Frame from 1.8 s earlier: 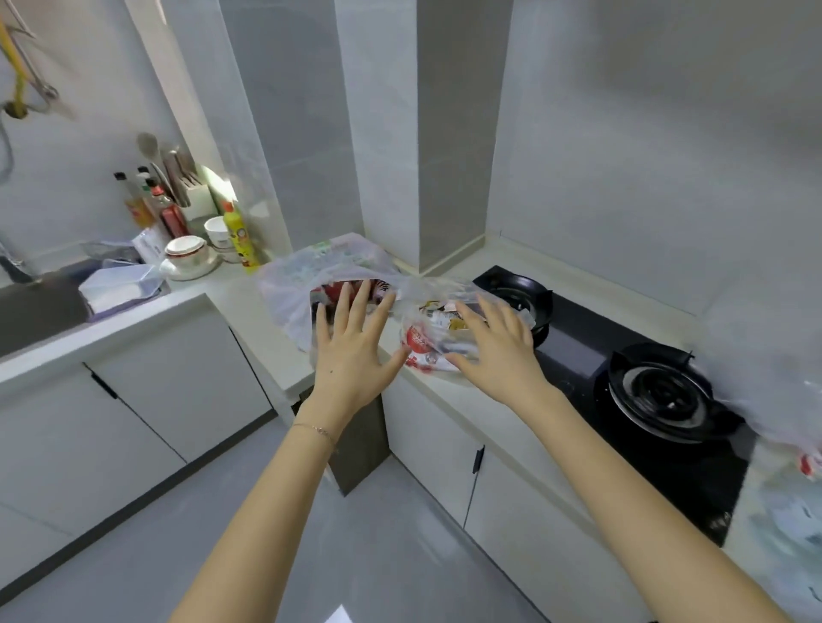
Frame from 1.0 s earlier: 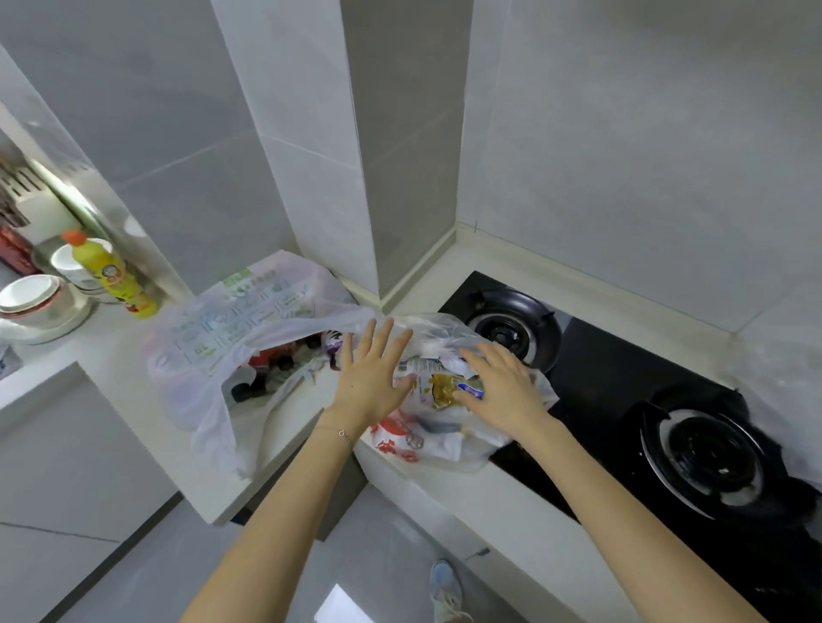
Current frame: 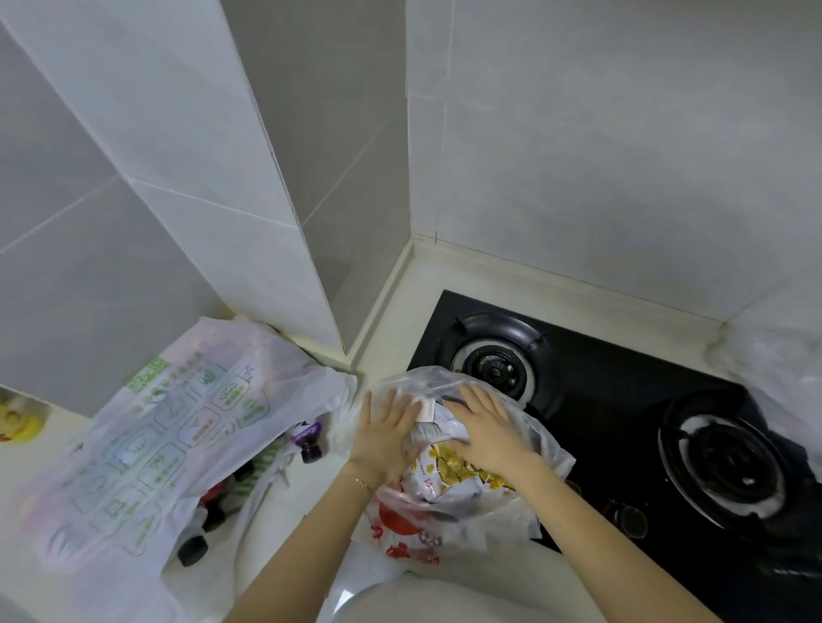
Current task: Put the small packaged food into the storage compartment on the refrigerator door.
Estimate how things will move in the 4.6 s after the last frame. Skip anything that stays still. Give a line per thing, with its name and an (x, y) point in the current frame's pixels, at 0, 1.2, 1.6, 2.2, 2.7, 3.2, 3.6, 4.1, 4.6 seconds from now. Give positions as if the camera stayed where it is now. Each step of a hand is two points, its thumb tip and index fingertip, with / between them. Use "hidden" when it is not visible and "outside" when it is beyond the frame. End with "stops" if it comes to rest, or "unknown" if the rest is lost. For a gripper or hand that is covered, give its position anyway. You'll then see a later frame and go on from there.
small blue and gold butter tub: hidden (399, 408) (401, 410) (415, 428) (382, 431) (349, 566) outside hidden hidden
long white sachet: (434, 414) (437, 414) (446, 418) (490, 432) (463, 443) (443, 506) outside outside hidden
left hand: (430, 436)/(416, 396) (390, 400)/(394, 422) (390, 402)/(397, 422) (409, 425)/(421, 424) (380, 430)/(383, 432) (346, 567)/(354, 573) outside unknown
right hand: (448, 434)/(443, 390) (450, 430)/(453, 403) (468, 439)/(470, 423) (486, 448)/(478, 430) (465, 435)/(458, 439) (436, 504)/(438, 497) outside outside unknown

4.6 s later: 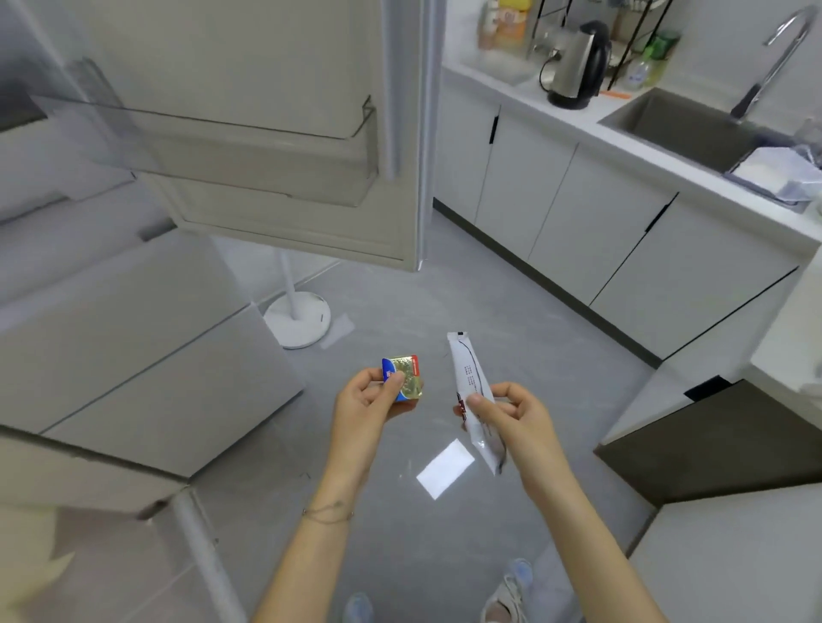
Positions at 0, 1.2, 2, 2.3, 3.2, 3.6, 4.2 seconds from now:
small blue and gold butter tub: (402, 378) (24, 106) (75, 92) (96, 128) (101, 131) (101, 131) hidden
long white sachet: (475, 399) (37, 71) (111, 102) (108, 116) (100, 123) (100, 123) hidden
left hand: (400, 375)/(405, 380) (31, 110)/(45, 111) (98, 94)/(91, 89) (127, 123)/(110, 121) (112, 43)/(145, 27) (224, 117)/(266, 54) (651, 418)/(732, 343)
right hand: (470, 399)/(474, 399) (101, 95)/(119, 99) (171, 121)/(172, 107) (171, 138)/(172, 136) (151, 75)/(192, 25) (266, 137)/(324, 73) (683, 501)/outside

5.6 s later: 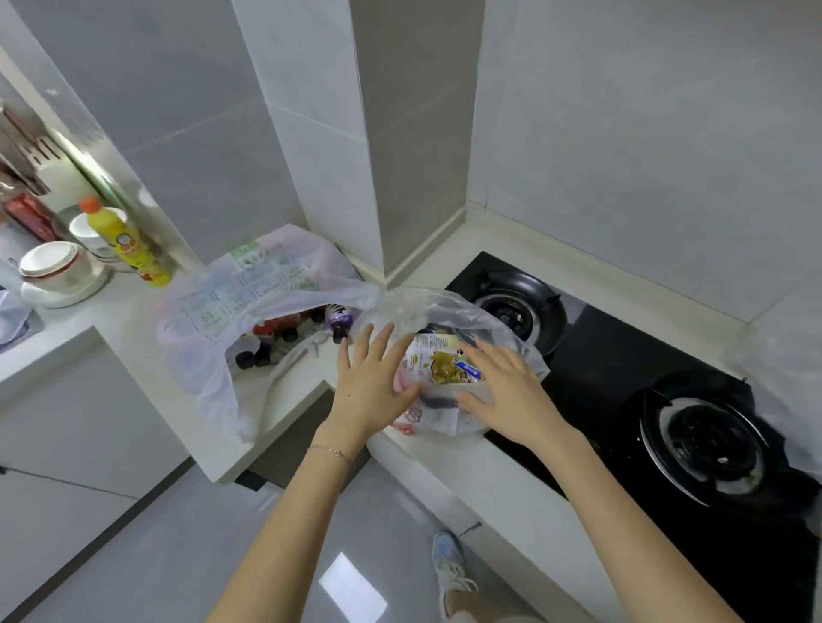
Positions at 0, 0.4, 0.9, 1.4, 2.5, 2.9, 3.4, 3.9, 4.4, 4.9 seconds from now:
small gold and white snack packet: hidden hidden hidden hidden (423, 296) (395, 280) (387, 302) (383, 292) (395, 282) (411, 275)
yellow and white pouch with barcode: (430, 351) (430, 351) (430, 351) (430, 351) (430, 351) (430, 351) (417, 361) (421, 348) (463, 347) (445, 317)
left hand: (422, 375)/(411, 327) (431, 352)/(424, 316) (410, 349)/(408, 322) (406, 333)/(403, 309) (432, 308)/(433, 291) (404, 289)/(390, 283) (397, 308)/(383, 305) (394, 293)/(377, 294) (404, 281)/(393, 281) (414, 271)/(415, 271)
right hand: (458, 389)/(462, 337) (447, 360)/(452, 322) (422, 338)/(428, 311) (419, 329)/(433, 313) (438, 286)/(435, 290) (426, 323)/(431, 319) (412, 346)/(414, 325) (423, 326)/(432, 328) (457, 313)/(464, 316) (442, 292)/(458, 277)

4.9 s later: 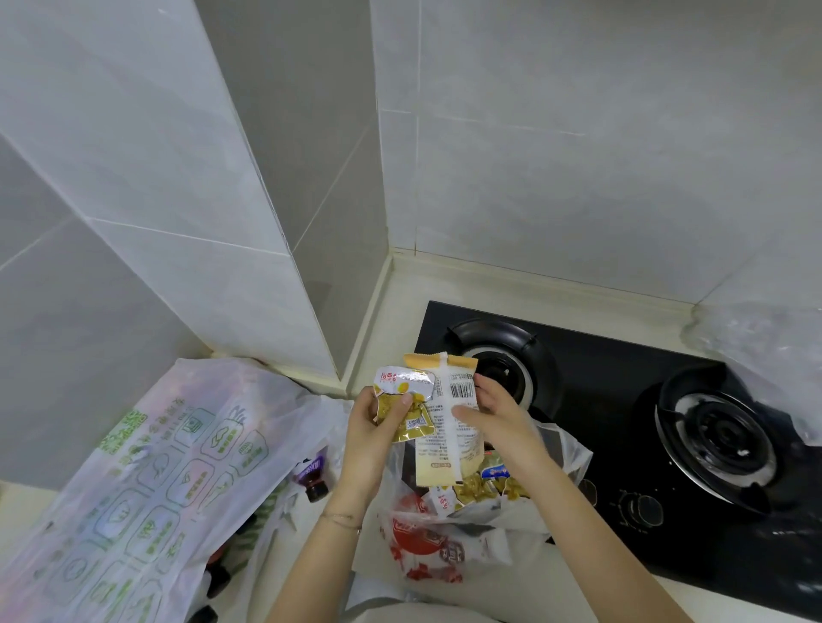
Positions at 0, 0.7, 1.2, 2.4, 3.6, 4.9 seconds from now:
small gold and white snack packet: (403, 402) (365, 500) outside hidden hidden hidden
yellow and white pouch with barcode: (446, 419) (494, 511) outside hidden hidden hidden
left hand: (410, 400)/(403, 392) (387, 513)/(376, 502) outside unknown
right hand: (451, 411)/(459, 381) (469, 480)/(457, 448) outside unknown

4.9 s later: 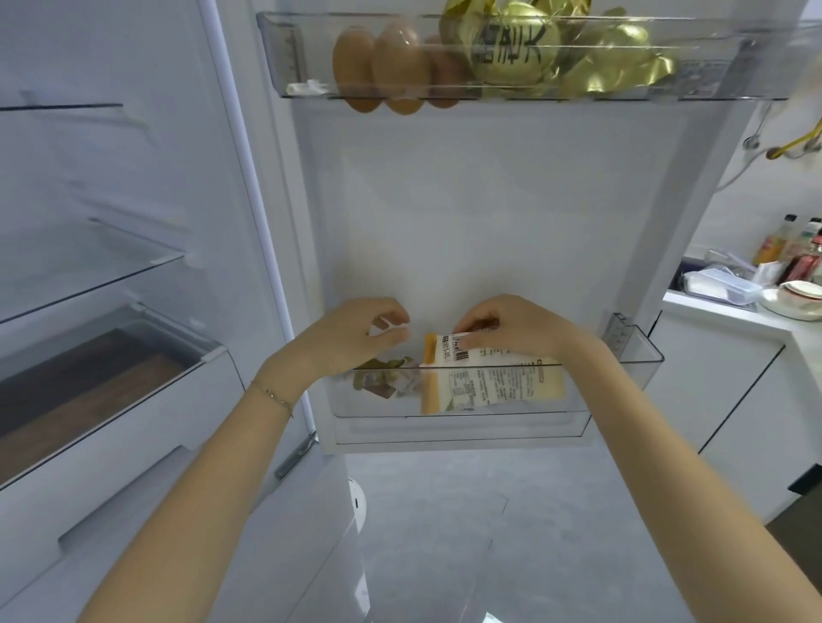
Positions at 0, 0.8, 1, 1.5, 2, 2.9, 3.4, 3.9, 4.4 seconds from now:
left hand: (408, 326)/(411, 323) (490, 338)/(483, 296) (576, 357)/(566, 306) outside outside outside outside outside outside
right hand: (459, 342)/(452, 340) (533, 340)/(548, 295) (615, 366)/(637, 314) outside outside outside outside outside outside

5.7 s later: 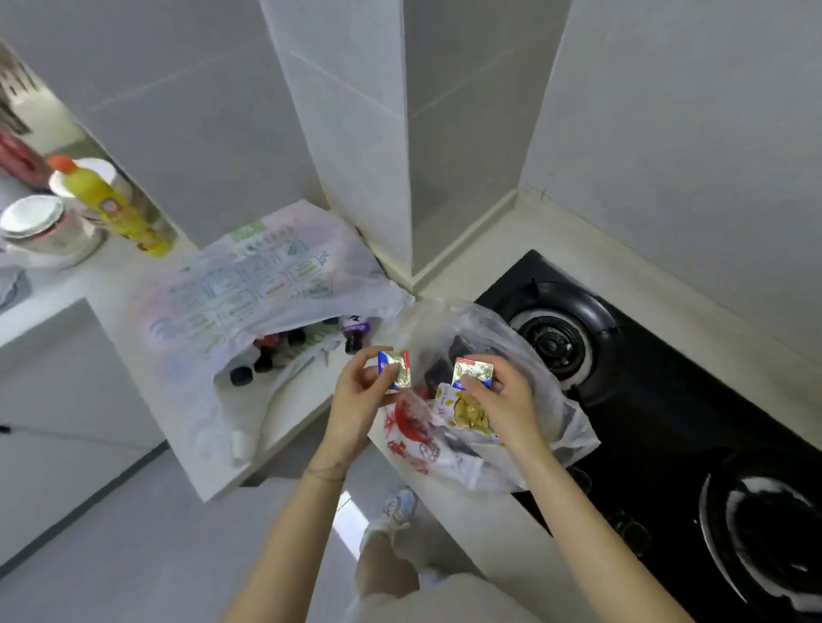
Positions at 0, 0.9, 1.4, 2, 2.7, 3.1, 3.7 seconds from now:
small blue and gold butter tub: (393, 369) outside outside hidden hidden hidden hidden
small blue and gold butter tub: (473, 374) outside outside hidden hidden hidden hidden
left hand: (396, 364)/(396, 359) outside outside unknown
right hand: (461, 382)/(463, 361) outside outside unknown

